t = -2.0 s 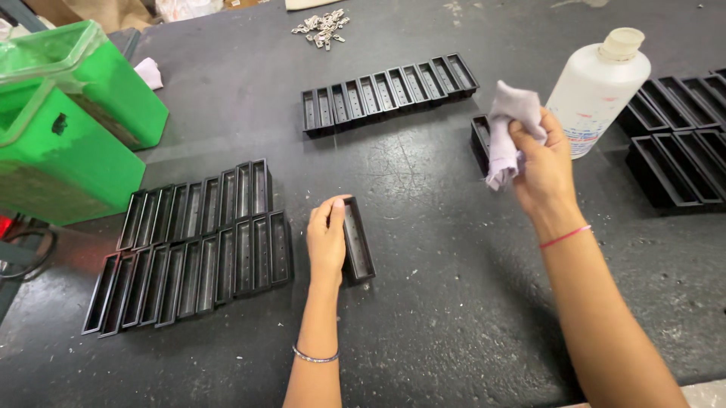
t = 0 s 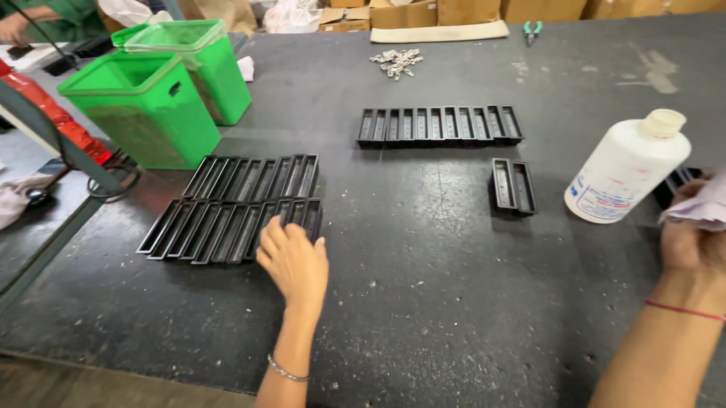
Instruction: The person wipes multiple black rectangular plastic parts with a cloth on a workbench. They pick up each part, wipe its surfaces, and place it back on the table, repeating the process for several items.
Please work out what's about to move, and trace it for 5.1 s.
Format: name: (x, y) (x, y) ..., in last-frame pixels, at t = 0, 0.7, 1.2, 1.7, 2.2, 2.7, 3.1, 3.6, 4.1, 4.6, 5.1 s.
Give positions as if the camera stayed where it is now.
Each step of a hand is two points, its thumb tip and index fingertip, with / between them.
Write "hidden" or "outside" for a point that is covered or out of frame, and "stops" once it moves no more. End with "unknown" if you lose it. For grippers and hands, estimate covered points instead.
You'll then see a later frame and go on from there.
pale lilac cloth: (701, 206) hidden hidden (653, 204) (721, 182) outside (672, 109) (687, 114) (703, 118) outside (713, 122)
white plastic bottle: (624, 170) (624, 170) (624, 170) (624, 170) (624, 170) (624, 170) (635, 173) (642, 172) (662, 193) outside (661, 120)
black rectangular plastic part: (312, 221) (360, 240) stops
black rectangular plastic part: (297, 218) (309, 227) (317, 233) (327, 244) stops
black rectangular plastic part: (281, 218) (281, 218) (281, 218) (289, 222) (298, 235) stops
left hand: (323, 239)/(301, 230) (358, 238)/(341, 235) (335, 255)/(328, 237) (300, 250)/(293, 234) (305, 245)/(298, 223) (467, 266)/(473, 247) (464, 265)/(467, 251) (466, 261)/(470, 252) (469, 251)/(472, 246) stops

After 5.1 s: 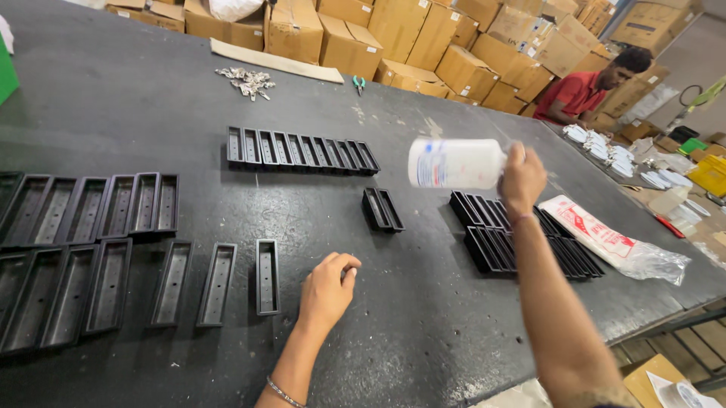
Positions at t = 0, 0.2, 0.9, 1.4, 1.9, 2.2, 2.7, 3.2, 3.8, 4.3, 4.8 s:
pale lilac cloth: (479, 168) (472, 149) (386, 220) (357, 239) (335, 257) (332, 256) (330, 269) (317, 265) (318, 270) (323, 266) (344, 231)
white plastic bottle: (458, 164) (446, 190) (443, 201) stops
black rectangular plastic part: (267, 277) (267, 277) (278, 276) (285, 276) (284, 254) (307, 264) (303, 274) (289, 267) (292, 270) (292, 264) (309, 269)
left hand: (353, 269)/(354, 264) (353, 270)/(355, 265) (286, 260)/(255, 233) (290, 291)/(259, 283) (286, 240)/(269, 240) (312, 247)/(298, 246) (312, 258)/(296, 244) (295, 252)/(278, 239) (299, 253)/(285, 239) (304, 252)/(284, 238) (290, 250)/(302, 248)
right hand: (515, 136)/(510, 155) (469, 147)/(481, 158) (390, 189)/(375, 218) (369, 230)/(340, 220) (337, 245)/(323, 233) (351, 230)/(324, 237) (335, 242)/(327, 222) (315, 291)/(306, 237) (336, 240)/(308, 249) (332, 243)/(307, 238) (353, 232)/(350, 211)

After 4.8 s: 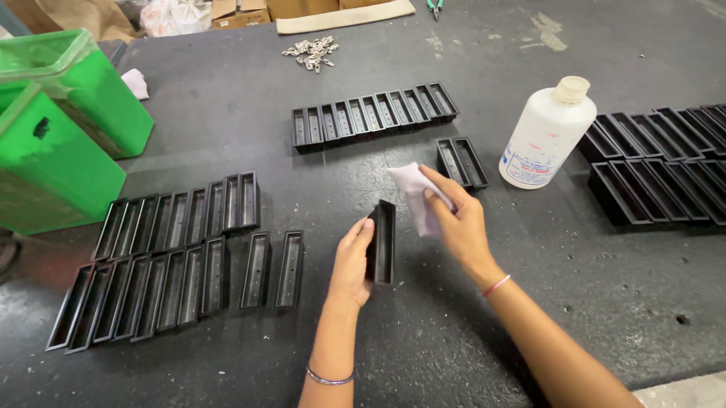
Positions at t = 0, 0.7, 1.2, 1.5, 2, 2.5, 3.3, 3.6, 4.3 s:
pale lilac cloth: (419, 195) (341, 264) (350, 282) (376, 274) (422, 197) (343, 285) (404, 223) (404, 233) (395, 279)
black rectangular plastic part: (382, 243) (354, 230) (354, 232) (326, 230) (366, 240) (330, 234) (366, 244) (374, 248) (305, 232)
left hand: (368, 222)/(382, 216) (332, 215)/(344, 198) (334, 213)/(343, 196) (304, 212)/(314, 196) (347, 213)/(362, 199) (308, 210)/(331, 208) (353, 217)/(368, 200) (362, 218)/(375, 199) (278, 211)/(293, 194)
right hand: (429, 195)/(423, 171) (369, 270)/(349, 260) (389, 275)/(357, 270) (408, 268)/(382, 264) (428, 204)/(423, 180) (381, 289)/(349, 283) (406, 214)/(412, 191) (398, 223)/(401, 201) (386, 276)/(370, 257)

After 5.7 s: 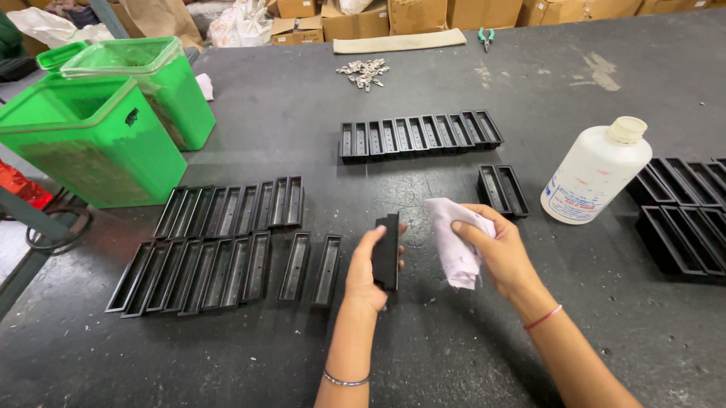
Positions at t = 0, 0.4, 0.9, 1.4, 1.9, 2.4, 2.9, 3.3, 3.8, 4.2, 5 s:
pale lilac cloth: (458, 239) (442, 231) (381, 307) (436, 238) (415, 277) (428, 241) (431, 279) (446, 231) (402, 328) (490, 216) (528, 189)
black rectangular plastic part: (386, 252) (417, 262) (369, 241) (413, 258) (373, 239) (414, 254) (350, 232) (397, 251) (393, 252) stops
left hand: (382, 230)/(395, 225) (403, 233)/(417, 221) (349, 218)/(364, 203) (399, 230)/(411, 214) (350, 217)/(365, 201) (391, 226)/(402, 207) (316, 216)/(332, 197) (380, 222)/(402, 228) (379, 226)/(394, 237) (372, 225)/(390, 234) (372, 223)/(391, 225)
right hand: (456, 225)/(452, 210) (447, 239)/(444, 210) (406, 317)/(377, 309) (439, 239)/(440, 215) (431, 283)/(407, 259) (431, 252)/(429, 225) (428, 281)/(413, 262) (452, 238)/(447, 210) (416, 333)/(393, 319) (497, 215)/(494, 185) (536, 185)/(546, 164)

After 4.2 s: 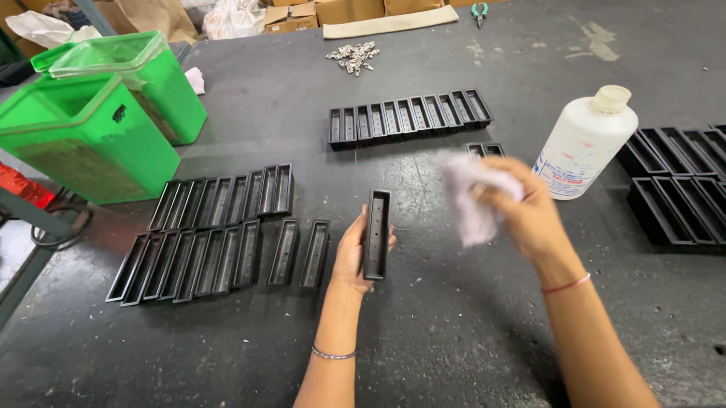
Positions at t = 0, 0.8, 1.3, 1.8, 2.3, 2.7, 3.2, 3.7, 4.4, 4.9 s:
pale lilac cloth: (476, 195) (517, 166) (589, 150) (580, 150) (549, 152) (485, 173) (432, 214) (453, 207) (380, 263) (387, 257)
black rectangular plastic part: (377, 235) (376, 235) (425, 202) (455, 170) (462, 167) stops
black rectangular plastic part: (314, 255) (314, 255) (314, 255) (314, 255) (314, 255) (320, 239) (389, 237) (379, 235) (377, 224) (386, 230)
left hand: (362, 209)/(381, 218) (362, 208)/(382, 209) (419, 181)/(425, 178) (452, 142)/(442, 140) (447, 162)/(421, 147) (328, 253)/(307, 240) (378, 253)/(364, 195) (378, 209)/(384, 201) (369, 202)/(378, 200) (379, 203)/(387, 204)
right hand: (484, 193)/(479, 163) (524, 162)/(534, 139) (603, 148)/(628, 125) (589, 151)/(611, 127) (555, 148)/(574, 123) (495, 174)/(502, 149) (434, 211)/(433, 193) (454, 200)/(455, 180) (397, 277)/(375, 262) (411, 269)/(383, 253)

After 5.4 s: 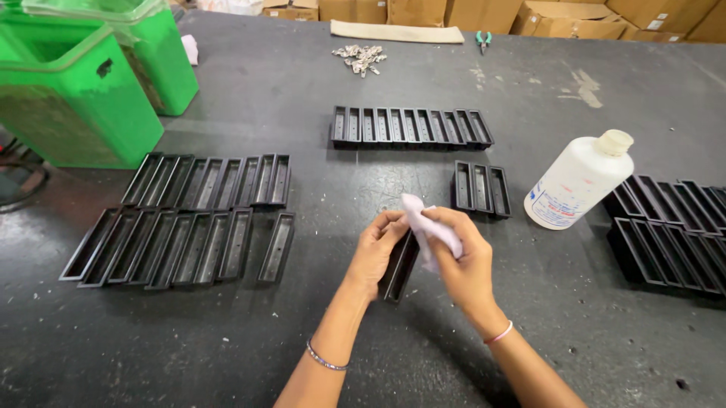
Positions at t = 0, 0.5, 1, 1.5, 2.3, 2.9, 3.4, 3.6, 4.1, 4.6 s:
pale lilac cloth: (429, 230) (387, 289) (379, 279) (392, 250) (412, 234) (398, 275) (437, 236) (434, 235) (389, 281) (416, 267)
black rectangular plastic part: (399, 263) (343, 224) (343, 223) (364, 232) (406, 268) (344, 228) (385, 245) (400, 252) (363, 230) (352, 227)
left hand: (405, 220)/(412, 222) (322, 200)/(336, 197) (314, 204)/(334, 211) (335, 207)/(356, 206) (395, 223)/(406, 221) (318, 195)/(351, 195) (368, 212)/(389, 202) (388, 219)/(407, 206) (342, 201)/(358, 185) (329, 196)/(346, 178)
right hand: (434, 235)/(431, 215) (398, 296)/(384, 284) (382, 281)/(380, 255) (400, 271)/(399, 244) (432, 252)/(412, 230) (409, 280)/(394, 265) (436, 225)/(440, 207) (435, 228)/(443, 208) (395, 292)/(381, 269) (422, 267)/(406, 245)

